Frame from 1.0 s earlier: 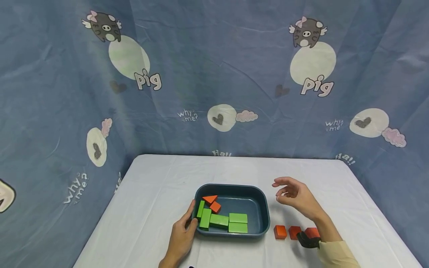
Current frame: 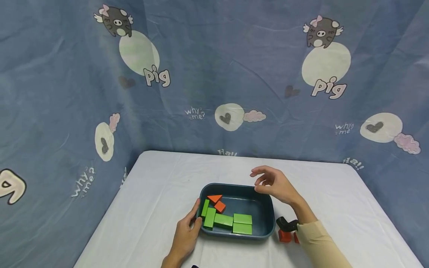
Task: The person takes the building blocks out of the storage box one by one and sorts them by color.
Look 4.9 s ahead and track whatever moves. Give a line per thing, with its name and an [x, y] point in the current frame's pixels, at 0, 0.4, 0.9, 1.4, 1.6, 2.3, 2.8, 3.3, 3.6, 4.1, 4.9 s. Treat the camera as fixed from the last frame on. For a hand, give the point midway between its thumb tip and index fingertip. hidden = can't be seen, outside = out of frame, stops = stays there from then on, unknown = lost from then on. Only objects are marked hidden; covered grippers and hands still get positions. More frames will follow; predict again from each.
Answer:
right hand: [246, 180] [238, 176] [229, 178] [221, 180] [219, 182] [212, 190] [209, 197] [208, 200] [209, 202] [213, 206] [217, 211]

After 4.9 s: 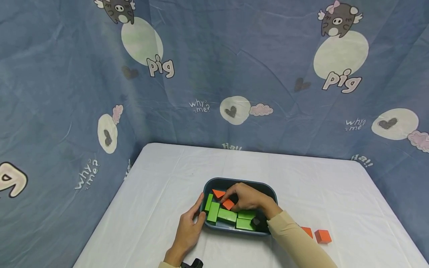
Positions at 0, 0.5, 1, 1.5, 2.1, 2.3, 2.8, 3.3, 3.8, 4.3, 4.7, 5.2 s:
orange cube block: [229, 204] [227, 200] [230, 197] [236, 194] [250, 189] [255, 188] [270, 188] [285, 190] [304, 194] [325, 203] [339, 214] [346, 223]
right hand: [221, 206] [218, 202] [221, 197] [227, 195] [241, 191] [246, 190] [260, 190] [275, 191] [294, 195] [314, 202] [327, 212] [333, 220]

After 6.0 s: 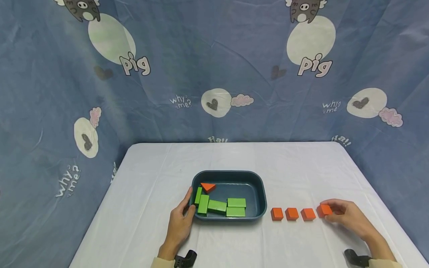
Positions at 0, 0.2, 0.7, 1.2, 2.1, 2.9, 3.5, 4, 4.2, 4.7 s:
right hand: [314, 210] [313, 211] [313, 207] [310, 194] [278, 172] [250, 164] [234, 164] [220, 166] [215, 167] [205, 172]

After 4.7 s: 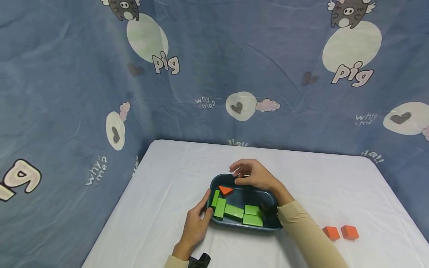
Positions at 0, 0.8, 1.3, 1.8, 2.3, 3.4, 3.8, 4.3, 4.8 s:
orange triangular block: [225, 191] [225, 191] [225, 191] [227, 195] [225, 193] [243, 179] [255, 176] [275, 177] [301, 179]
right hand: [226, 175] [217, 186] [216, 191] [217, 196] [217, 195] [236, 181] [247, 179] [266, 178] [292, 180]

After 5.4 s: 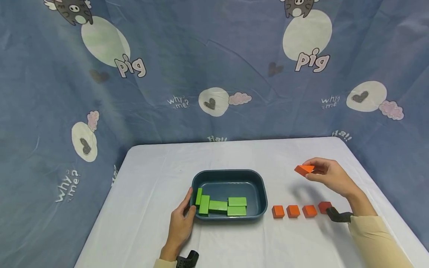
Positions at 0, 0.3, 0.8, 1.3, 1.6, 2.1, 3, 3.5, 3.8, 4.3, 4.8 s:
orange triangular block: [304, 170] [315, 172] [334, 183] [345, 196] [347, 203] [346, 207] [341, 211] stops
right hand: [295, 171] [305, 173] [325, 183] [335, 195] [336, 202] [335, 207] [323, 189] [300, 178] [289, 174] [266, 167] [248, 165]

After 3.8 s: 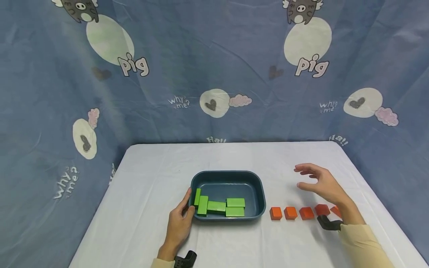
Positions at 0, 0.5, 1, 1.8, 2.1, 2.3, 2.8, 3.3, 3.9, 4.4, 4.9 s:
green rectangular block: [235, 203] [235, 203] [235, 203] [235, 203] [235, 203] [235, 203] [235, 203] [234, 204] [233, 201] [233, 200] [229, 194]
right hand: [288, 176] [266, 168] [248, 166] [229, 173] [223, 178] [222, 182] [226, 196] [228, 204] [229, 200] [228, 200] [223, 195]

